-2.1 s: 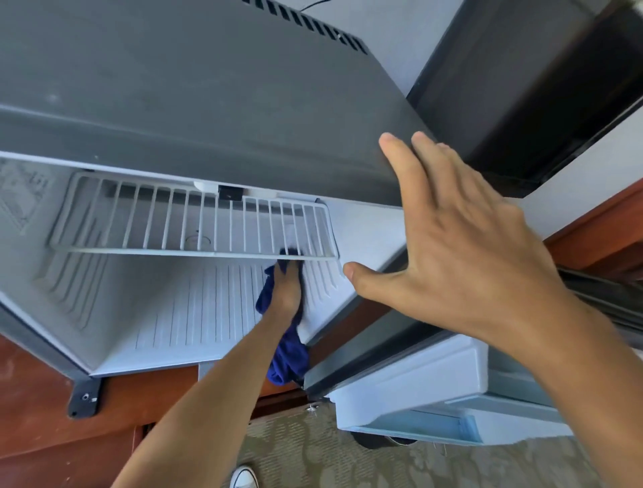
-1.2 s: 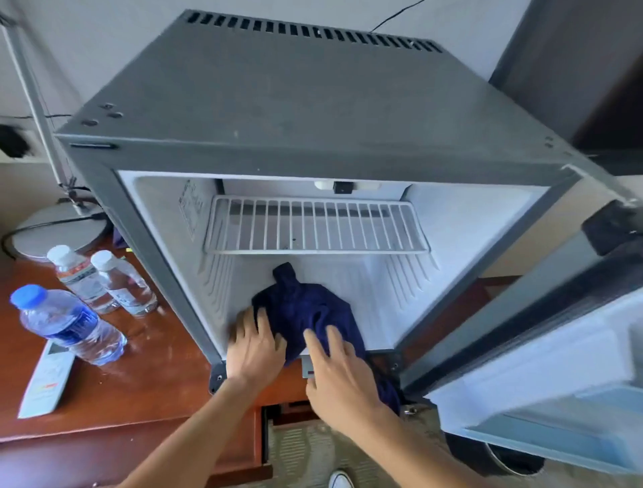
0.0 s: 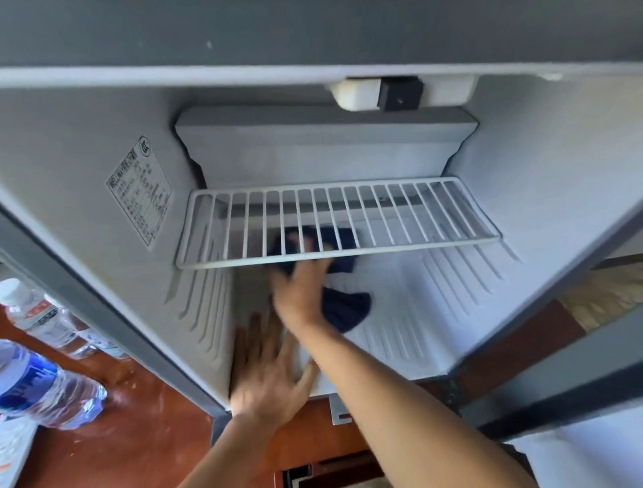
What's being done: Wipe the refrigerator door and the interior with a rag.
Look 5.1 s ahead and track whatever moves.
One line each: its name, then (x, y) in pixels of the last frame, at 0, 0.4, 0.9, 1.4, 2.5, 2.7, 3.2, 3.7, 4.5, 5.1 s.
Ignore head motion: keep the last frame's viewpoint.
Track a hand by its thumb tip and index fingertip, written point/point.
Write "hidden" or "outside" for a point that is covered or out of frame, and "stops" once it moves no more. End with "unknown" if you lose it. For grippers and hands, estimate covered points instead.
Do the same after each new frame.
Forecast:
dark blue rag: (332, 282) (336, 262) (308, 282) (371, 283) (370, 248) (377, 275) (406, 275) (399, 275) (417, 188) (376, 196)
left hand: (317, 356)/(295, 314) (317, 357)/(299, 312) (316, 358)/(295, 326) (307, 356)/(274, 327) (308, 353)/(275, 322) (293, 368)/(285, 334) (318, 260)/(292, 191) (318, 258)/(298, 201) (321, 257)/(298, 211) (281, 268)/(259, 225)
right hand: (268, 264)/(278, 236) (317, 288)/(329, 256) (280, 311)/(260, 282) (374, 300)/(377, 281) (356, 273)/(370, 216) (381, 288)/(385, 238) (397, 262)/(458, 176) (364, 268)/(384, 208) (366, 116)/(382, 112) (370, 135)/(407, 117)

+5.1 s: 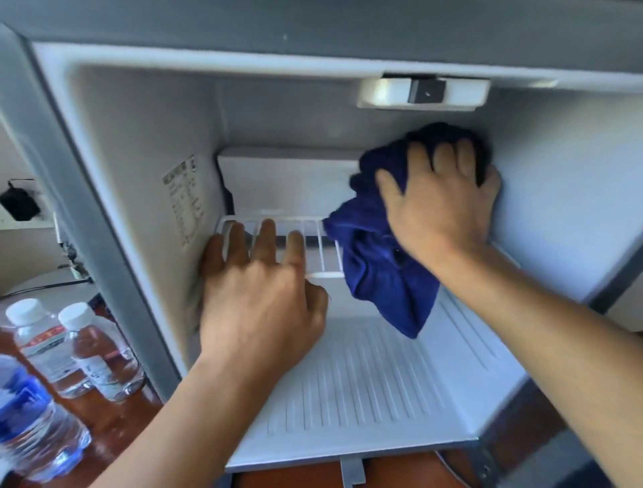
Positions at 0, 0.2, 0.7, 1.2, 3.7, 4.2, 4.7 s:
dark blue rag: (392, 229) (367, 231) (306, 205) (369, 198) hidden hidden (339, 247)
left hand: (300, 291)/(279, 251) (304, 292)/(283, 256) (292, 298)/(279, 278) (294, 296)/(280, 265) (377, 282)/(347, 215) (329, 287)/(297, 236) (341, 279)/(309, 219)
right hand: (387, 172)/(419, 161) (373, 156)/(384, 150) (243, 169)/(249, 124) (393, 119)/(438, 108) unknown

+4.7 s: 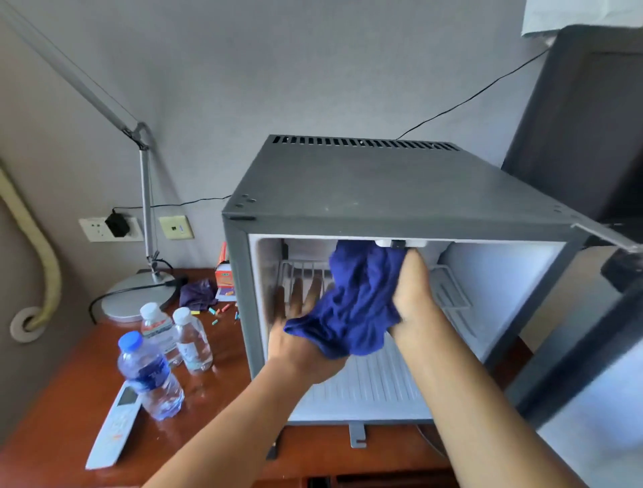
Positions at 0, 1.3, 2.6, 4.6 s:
dark blue rag: (357, 297) (332, 189) outside hidden
left hand: (357, 313)/(339, 273) (253, 239)/(259, 208) outside unknown
right hand: (388, 232)/(379, 234) (282, 173)/(289, 175) outside unknown

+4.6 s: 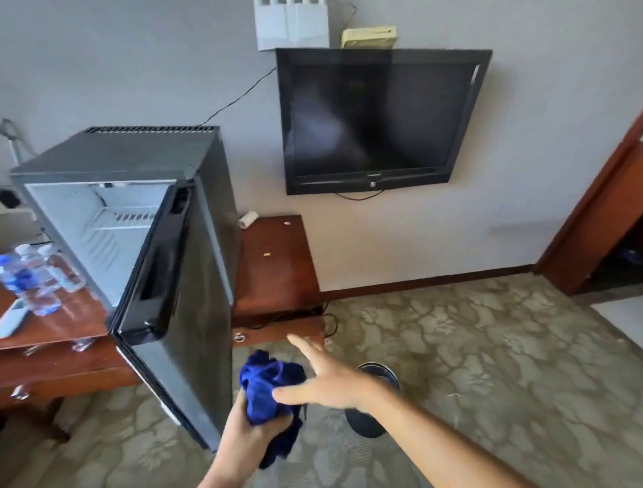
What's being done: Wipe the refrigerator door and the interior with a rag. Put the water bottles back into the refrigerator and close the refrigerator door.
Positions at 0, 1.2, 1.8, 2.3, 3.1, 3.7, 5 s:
dark blue rag: hidden (261, 263) (209, 334) hidden hidden hidden hidden
blue-capped water bottle: (28, 285) (28, 285) (28, 285) (28, 285) (28, 285) (28, 285) (137, 274)

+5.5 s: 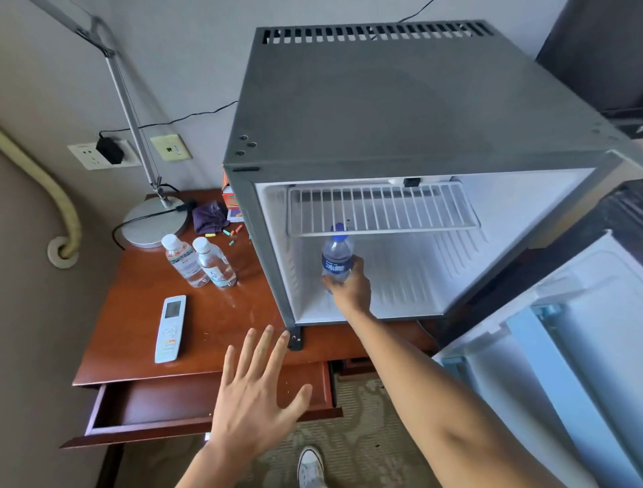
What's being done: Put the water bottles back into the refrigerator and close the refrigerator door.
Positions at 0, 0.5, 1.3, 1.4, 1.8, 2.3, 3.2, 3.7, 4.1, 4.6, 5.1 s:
blue-capped water bottle: (338, 256) (321, 239) stops
white-capped water bottle with pale label: (215, 263) (215, 263) (215, 263) (214, 269) (210, 297) (391, 410) (486, 394) (486, 394) (486, 394) (486, 394) hidden
white-capped water bottle with red-striped label: (185, 261) (185, 261) (185, 261) (185, 261) (185, 261) (185, 261) (185, 261) (185, 261) (181, 248) (196, 321) (573, 414)
left hand: (308, 386)/(284, 331) (276, 402)/(251, 349) (220, 442)/(177, 391) (217, 442)/(173, 392) (208, 412)/(176, 370) (392, 448)/(394, 402) (453, 453)/(476, 405) (187, 416)/(160, 372) (130, 430)/(102, 391) (199, 364)/(178, 309) (491, 383)/(548, 340)
right hand: (322, 277)/(343, 263) (317, 286)/(342, 264) (193, 286)/(179, 250) (196, 270)/(187, 242) (196, 309)/(186, 300) (390, 442)/(403, 403) outside (178, 366)/(169, 322) (171, 262)/(163, 241) (174, 335)/(177, 305) outside

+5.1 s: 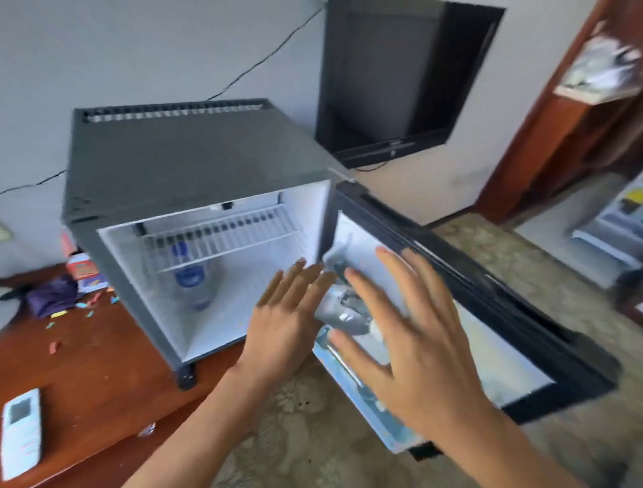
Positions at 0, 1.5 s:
mini refrigerator door: (462, 322) (277, 320)
left hand: (311, 315)/(326, 275) (222, 323)/(169, 276)
right hand: (336, 324)/(355, 270) (234, 297)/(223, 235)

